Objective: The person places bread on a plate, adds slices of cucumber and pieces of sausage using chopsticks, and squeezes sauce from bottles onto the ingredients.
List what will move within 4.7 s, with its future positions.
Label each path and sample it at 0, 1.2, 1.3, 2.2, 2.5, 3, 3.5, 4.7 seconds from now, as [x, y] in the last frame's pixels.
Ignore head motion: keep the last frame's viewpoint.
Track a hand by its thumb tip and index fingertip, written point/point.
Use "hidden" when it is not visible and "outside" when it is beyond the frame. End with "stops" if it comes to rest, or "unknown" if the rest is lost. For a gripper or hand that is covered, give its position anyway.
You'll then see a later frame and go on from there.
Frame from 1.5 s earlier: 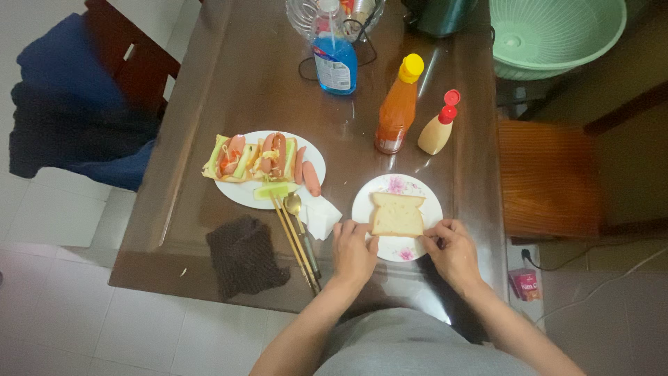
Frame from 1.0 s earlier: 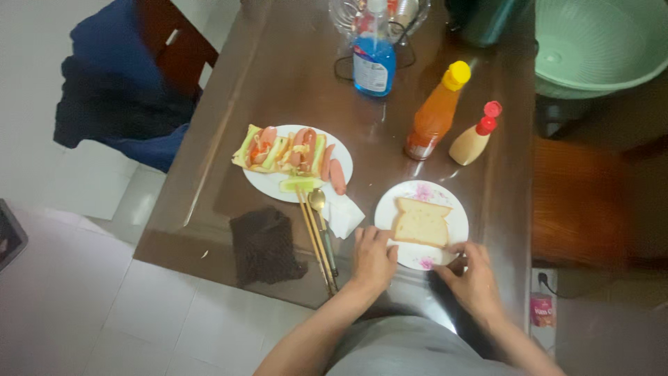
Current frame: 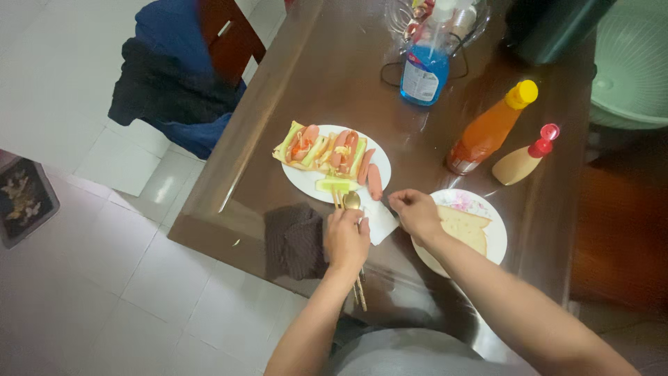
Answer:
sausage half: [375, 182] [454, 221] [451, 221] hidden hidden [443, 219] [458, 219] [458, 220]
sausage half: [365, 165] [365, 165] [365, 165] [365, 165] [370, 164] [434, 174] [475, 230] [473, 224]
left hand: [367, 223]/[361, 218] [450, 241]/[444, 239] [447, 241]/[441, 239] [383, 196]/[367, 181] [380, 198]/[367, 182] [418, 214]/[412, 195] [457, 231]/[454, 212] [447, 222]/[446, 225]
right hand: [390, 199]/[390, 201] [465, 239]/[461, 244] [462, 241]/[462, 246] [380, 177]/[382, 178] [371, 173]/[377, 176] [444, 185]/[445, 186] [482, 237]/[482, 244] [479, 219]/[479, 225]

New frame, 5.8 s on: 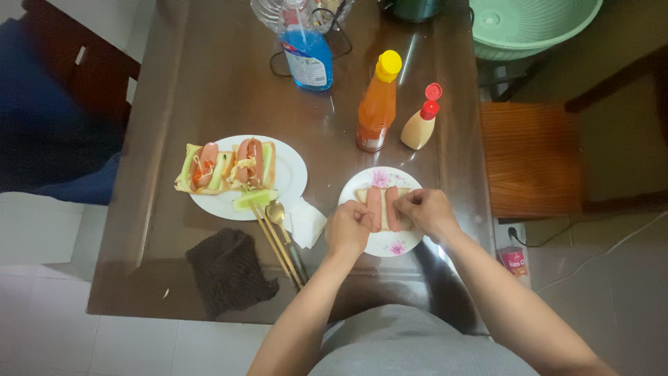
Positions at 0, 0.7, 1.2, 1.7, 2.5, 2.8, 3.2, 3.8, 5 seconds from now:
sausage half: [374, 209] [368, 208] [365, 208] [369, 210] [366, 213] [301, 196] [275, 193] [277, 184] [277, 184]
sausage half: [392, 208] [387, 209] [382, 210] [389, 210] [396, 200] [345, 182] [294, 180] [289, 175] [289, 175]
cucumber slice: [256, 198] [256, 198] [256, 198] [256, 198] [256, 198] [256, 198] [258, 202] [262, 209] [385, 204]
left hand: [370, 215]/[365, 213] [350, 227]/[345, 223] [313, 240]/[309, 238] [379, 224]/[359, 214] [368, 228]/[351, 222] [315, 204]/[306, 208] [277, 209]/[269, 210] [246, 215]/[248, 215] [363, 205]/[359, 205]
right hand: [398, 203]/[401, 208] [375, 206]/[377, 206] [337, 233]/[337, 227] [398, 217]/[404, 215] [404, 208]/[410, 209] [355, 187]/[362, 189] [302, 182]/[310, 183] [282, 226]/[282, 218] [408, 207]/[407, 202]

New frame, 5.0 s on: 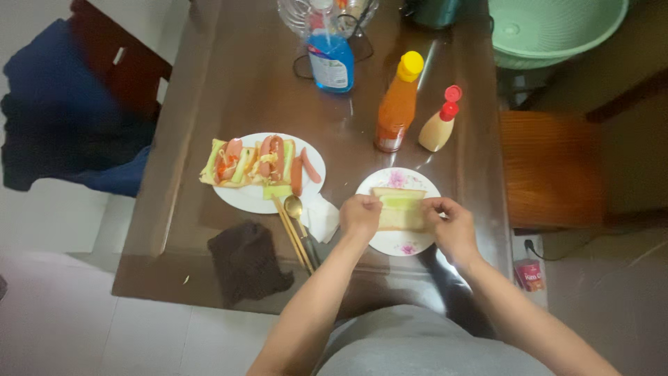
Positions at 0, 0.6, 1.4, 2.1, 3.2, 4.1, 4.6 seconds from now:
cucumber slice: [277, 192] [277, 192] [281, 194] [284, 195] [390, 217] [407, 221] [407, 221]
white paper napkin: [322, 218] [322, 218] [322, 218] [322, 218] [322, 218] [319, 214] [343, 223]
left hand: [379, 204]/[375, 205] [287, 202]/[285, 202] [278, 196]/[276, 198] [283, 199]/[271, 203] [374, 226]/[370, 225] [326, 242]/[311, 225] [338, 232]/[340, 221]
right hand: [424, 208]/[423, 204] [315, 206]/[316, 203] [293, 205]/[293, 205] [295, 207]/[298, 206] [406, 217]/[405, 222] [331, 229]/[328, 215] [351, 225]/[351, 220]

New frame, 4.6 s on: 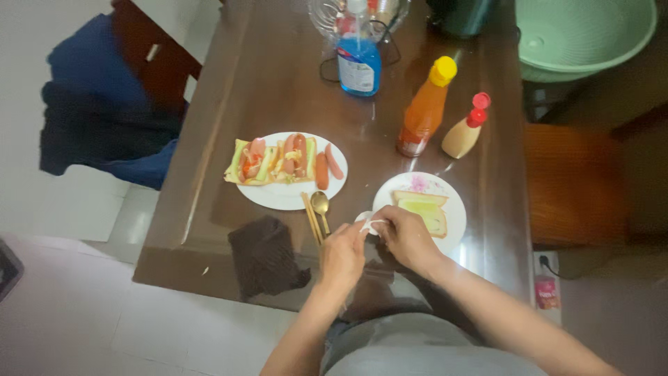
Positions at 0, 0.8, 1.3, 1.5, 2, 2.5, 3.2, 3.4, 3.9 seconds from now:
sausage half: [333, 162] [333, 162] [333, 162] [333, 162] [333, 162] [357, 164] [421, 208] [413, 210] [414, 209]
white paper napkin: [368, 223] [346, 214] [353, 214] stops
pair of wooden chopsticks: [315, 227] [317, 254] [314, 239] [342, 242] [378, 180] [410, 187] [489, 237] [485, 238] [492, 238]
left hand: [364, 232]/[365, 221] [330, 238]/[308, 226] [313, 220]/[318, 221] [344, 214]/[350, 215] [380, 228]/[369, 214] [394, 214]/[384, 196] [417, 239]/[404, 210] [416, 237]/[406, 209] [417, 232]/[410, 218]
right hand: [377, 226]/[377, 221] [355, 230]/[348, 219] [345, 260]/[331, 232] [360, 249]/[347, 230] [393, 165]/[389, 158] [441, 166]/[429, 174] [517, 232]/[495, 236] [507, 232]/[489, 236] [507, 228]/[487, 228]

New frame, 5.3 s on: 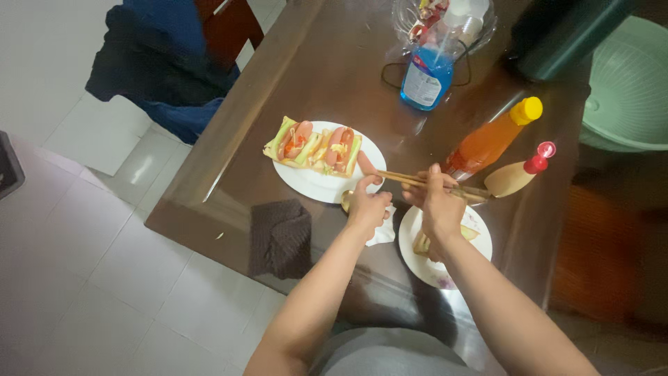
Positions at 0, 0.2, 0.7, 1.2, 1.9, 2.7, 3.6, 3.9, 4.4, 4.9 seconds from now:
sausage half: [368, 168] [381, 169] [466, 230] [457, 234] [471, 241] stops
white paper napkin: [383, 229] [383, 229] [383, 229] [383, 229] [383, 229] [385, 214] [428, 254] [443, 272] [429, 282] [424, 268]
pair of wooden chopsticks: [433, 186] [454, 192] [541, 292] [540, 299] [467, 273] [342, 230] [362, 225] stops
left hand: [390, 197]/[379, 182] [396, 204]/[382, 184] [436, 260]/[441, 235] [438, 257]/[442, 236] [421, 231]/[419, 227] [343, 208]/[335, 207] [409, 246]/[407, 248] [428, 263]/[433, 267] [409, 256]/[418, 263] [400, 260]/[398, 239]
right hand: [438, 167]/[422, 175] [466, 175]/[450, 184] [571, 292]/[541, 288] [559, 294]/[535, 291] [448, 280]/[456, 262] [383, 235]/[376, 212] [425, 253]/[422, 245] [430, 274]/[435, 247] [420, 287]/[418, 262] [411, 271]/[415, 255]

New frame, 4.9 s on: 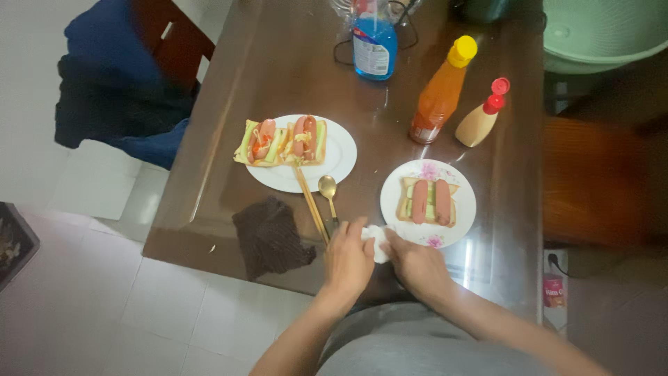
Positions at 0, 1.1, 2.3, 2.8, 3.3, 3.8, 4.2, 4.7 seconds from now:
white paper napkin: [376, 242] [406, 279] [425, 265] [428, 254] [428, 254] [431, 262] [449, 272] [483, 291]
gold spoon with dark handle: [333, 211] [333, 211] [333, 211] [328, 209] [398, 233] [388, 229] stops
left hand: [369, 240]/[364, 220] [396, 268]/[390, 263] [409, 271]/[407, 252] [335, 218]/[330, 216] [384, 241]/[379, 236] [388, 245]/[381, 240] [424, 290]/[420, 266] [417, 264]/[417, 255]
right hand: [386, 247]/[388, 231] [424, 264]/[436, 272] [438, 267]/[439, 256] [356, 243]/[352, 236] [416, 264]/[408, 256] [432, 270]/[430, 260] [445, 274]/[451, 265] [485, 267]/[480, 262]

